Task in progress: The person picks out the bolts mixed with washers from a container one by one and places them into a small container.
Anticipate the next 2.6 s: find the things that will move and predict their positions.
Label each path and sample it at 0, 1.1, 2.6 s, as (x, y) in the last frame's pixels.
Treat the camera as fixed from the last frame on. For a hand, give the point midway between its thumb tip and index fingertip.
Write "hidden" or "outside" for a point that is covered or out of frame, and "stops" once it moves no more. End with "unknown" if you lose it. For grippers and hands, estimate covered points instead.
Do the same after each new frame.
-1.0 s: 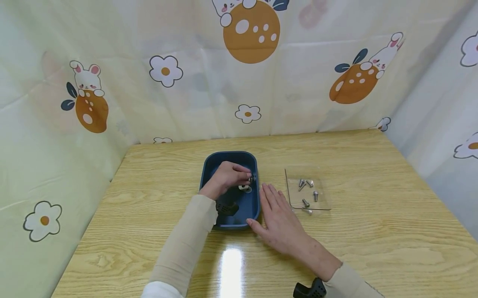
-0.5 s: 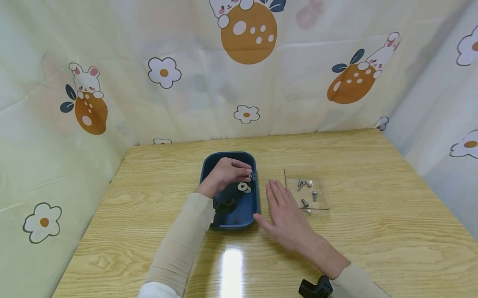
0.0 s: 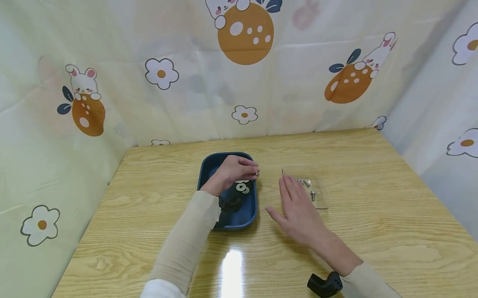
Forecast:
small silver bolt: (257, 174) (290, 175) hidden
left hand: (265, 167) (296, 169) unknown

